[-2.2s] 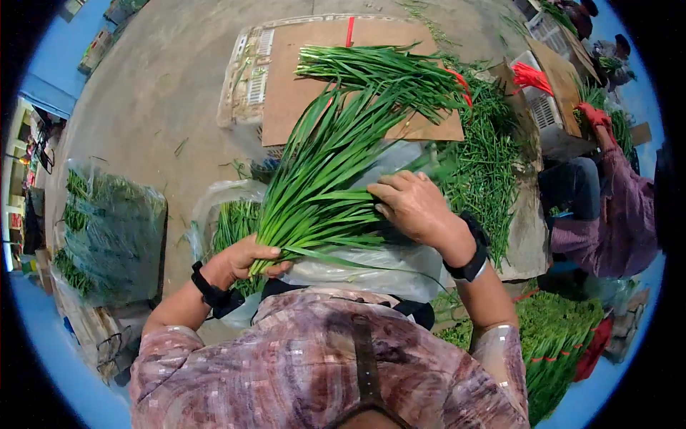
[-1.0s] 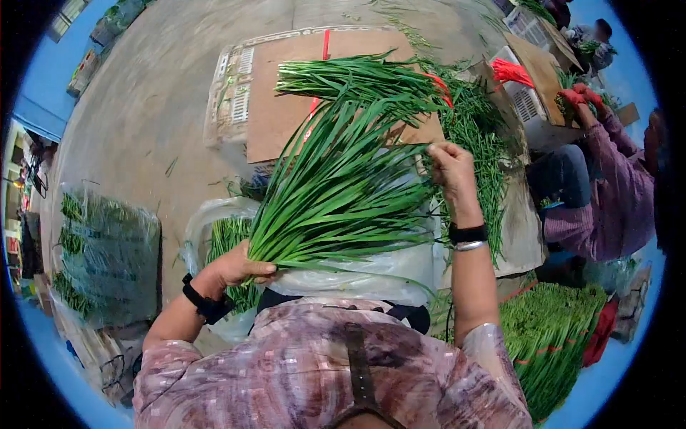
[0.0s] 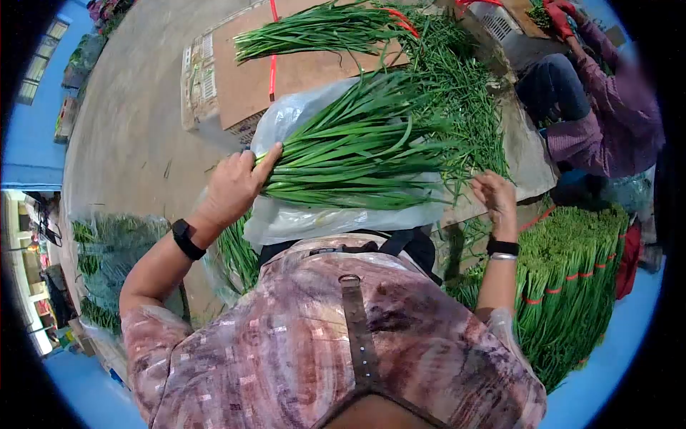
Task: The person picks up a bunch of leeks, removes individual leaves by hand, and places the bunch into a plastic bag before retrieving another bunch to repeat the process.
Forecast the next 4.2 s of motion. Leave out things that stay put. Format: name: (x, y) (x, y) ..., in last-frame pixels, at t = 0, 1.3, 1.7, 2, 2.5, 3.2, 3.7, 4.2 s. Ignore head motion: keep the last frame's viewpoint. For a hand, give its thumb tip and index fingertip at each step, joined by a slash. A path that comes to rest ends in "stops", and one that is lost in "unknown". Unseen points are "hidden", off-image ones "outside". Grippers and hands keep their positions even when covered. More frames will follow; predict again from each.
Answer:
large bunch of green leeks: (348, 156) (342, 155) (337, 156) (344, 156) (344, 160) (374, 125) (351, 162) (286, 9)
left hand: (255, 175)/(278, 145) (260, 173)/(289, 149) (269, 169)/(296, 146) (270, 169)/(297, 147) (256, 172)/(275, 140) (269, 164)/(271, 149) (254, 165)/(255, 152) (241, 14)/outside
right hand: (487, 173)/(483, 171) outside outside unknown

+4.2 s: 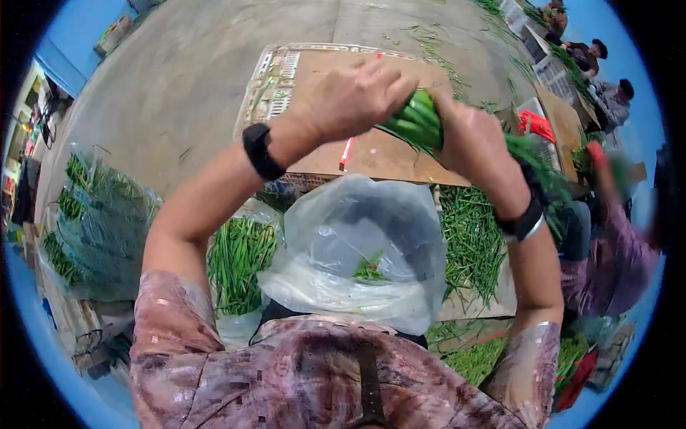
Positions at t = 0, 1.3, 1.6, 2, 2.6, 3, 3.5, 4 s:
large bunch of green leeks: (434, 127) (570, 267) (554, 298) (542, 284) (566, 335) (564, 341) (584, 285) (416, 76)
left hand: (391, 99)/(409, 78) (517, 199)/(538, 186) (498, 229)/(496, 229) (482, 230)/(473, 239) (469, 196)/(463, 202) (566, 222)/(562, 226) (456, 185)/(457, 166) (363, 121)/(358, 125)
right hand: (445, 128)/(436, 101) (634, 267)/(639, 217) (621, 313)/(635, 271) (608, 318)/(621, 290) (597, 362)/(600, 351) (602, 355)/(605, 340) (602, 266)/(605, 255) (398, 76)/(392, 57)

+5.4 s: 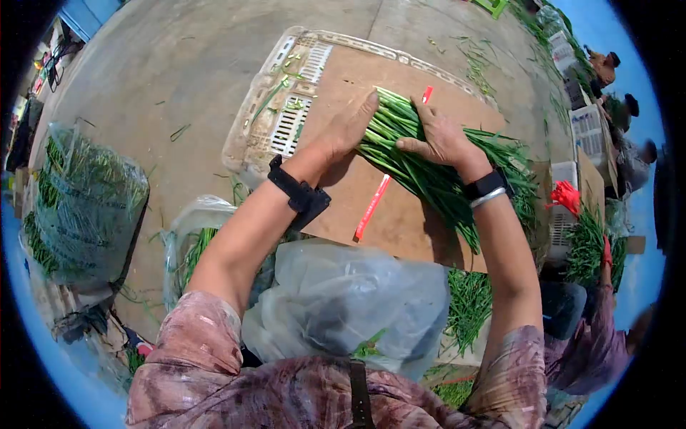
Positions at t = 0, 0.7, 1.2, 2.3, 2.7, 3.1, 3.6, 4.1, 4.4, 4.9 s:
large bunch of green leeks: (439, 161) (437, 144) (470, 138) stops
small bunch of green leeks: hidden hidden hidden (200, 274) (203, 268) (195, 270) (186, 275) (191, 268) (202, 269) (123, 300)
left hand: (372, 94)/(385, 106) (169, 217)/(180, 218) (212, 243)/(194, 237) (198, 247)/(194, 243) (239, 244)/(232, 236) (232, 251)/(223, 236) (180, 253)/(179, 251) (206, 233)/(204, 230) (200, 243)/(195, 239) (107, 275)/(107, 271)
right hand: (399, 145)/(418, 98) (410, 128)/(415, 95) (486, 136)/(489, 111) (494, 209)/(498, 193) (475, 215)/(484, 200) (474, 213)/(484, 195) (475, 217)/(480, 203) (460, 219)/(468, 200) (471, 223)/(479, 206) (386, 275)/(392, 235)

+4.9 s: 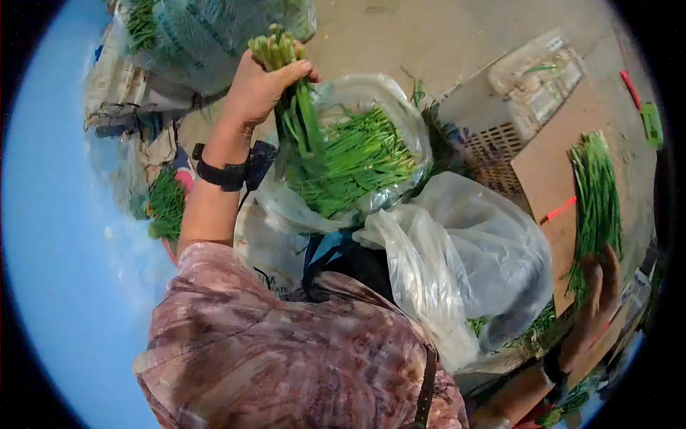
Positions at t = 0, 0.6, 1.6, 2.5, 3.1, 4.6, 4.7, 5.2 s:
small bunch of green leeks: (297, 107) (517, 316) (526, 340) (525, 377) (502, 371) (498, 357) stops
left hand: (306, 62)/(304, 58) (605, 357)/(613, 324) (493, 364)/(514, 358) (482, 389)/(516, 366) (475, 377)/(471, 372) (472, 363)/(466, 360) (470, 368)/(469, 359) (469, 362)/(462, 359)
right hand: (598, 267)/(605, 246) (583, 325)/(596, 294) (538, 390)/(542, 381) (552, 382)/(552, 377) (513, 377)/(516, 366) (518, 343)/(527, 339) (519, 345)/(527, 339) (538, 346)/(531, 344)

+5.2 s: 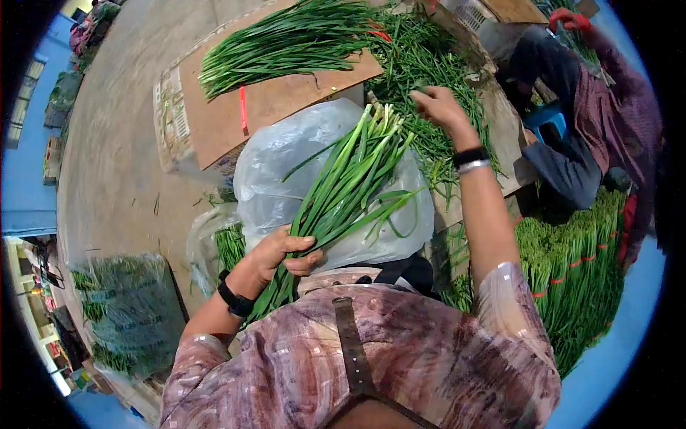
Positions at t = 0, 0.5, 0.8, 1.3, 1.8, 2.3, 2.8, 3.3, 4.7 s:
small bunch of green leeks: (338, 191) (332, 192) (333, 196) (322, 197) (321, 183) (323, 183) stops
left hand: (311, 238)/(318, 242) (300, 233)/(313, 231) (307, 241)/(319, 227) (306, 236)/(320, 236) (296, 222)/(314, 231) (292, 230)/(314, 227) (297, 226)/(315, 226) (297, 223)/(319, 224) (298, 226)/(318, 234)
right hand: (412, 94)/(417, 102) (453, 87)/(461, 85) (389, 136)/(389, 121) (331, 93)/(319, 77) (371, 118)/(379, 109) (377, 127)/(375, 125) (384, 114)/(384, 123) (421, 89)/(419, 98) (386, 104)/(385, 105)

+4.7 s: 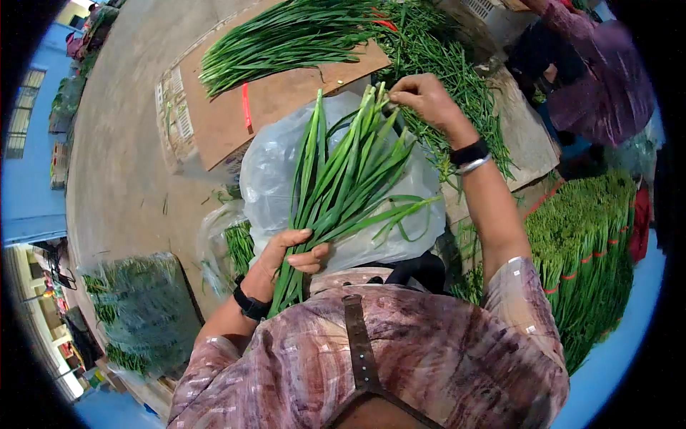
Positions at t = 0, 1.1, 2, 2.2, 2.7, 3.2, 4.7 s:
small bunch of green leeks: (334, 184) (331, 190) (335, 187) (334, 186) (334, 193) (336, 200) (330, 197)
left hand: (305, 228)/(326, 236) (302, 230)/(320, 230) (310, 233)/(318, 230) (311, 234)/(321, 230) (303, 232)/(320, 229) (311, 238)/(313, 247) (314, 245)/(324, 241)
right hand: (393, 98)/(393, 98) (395, 123)/(400, 119) (485, 96)/(484, 98) (496, 112)/(503, 116) (498, 86)/(495, 84) (419, 210)/(424, 205) (420, 147)/(416, 139)

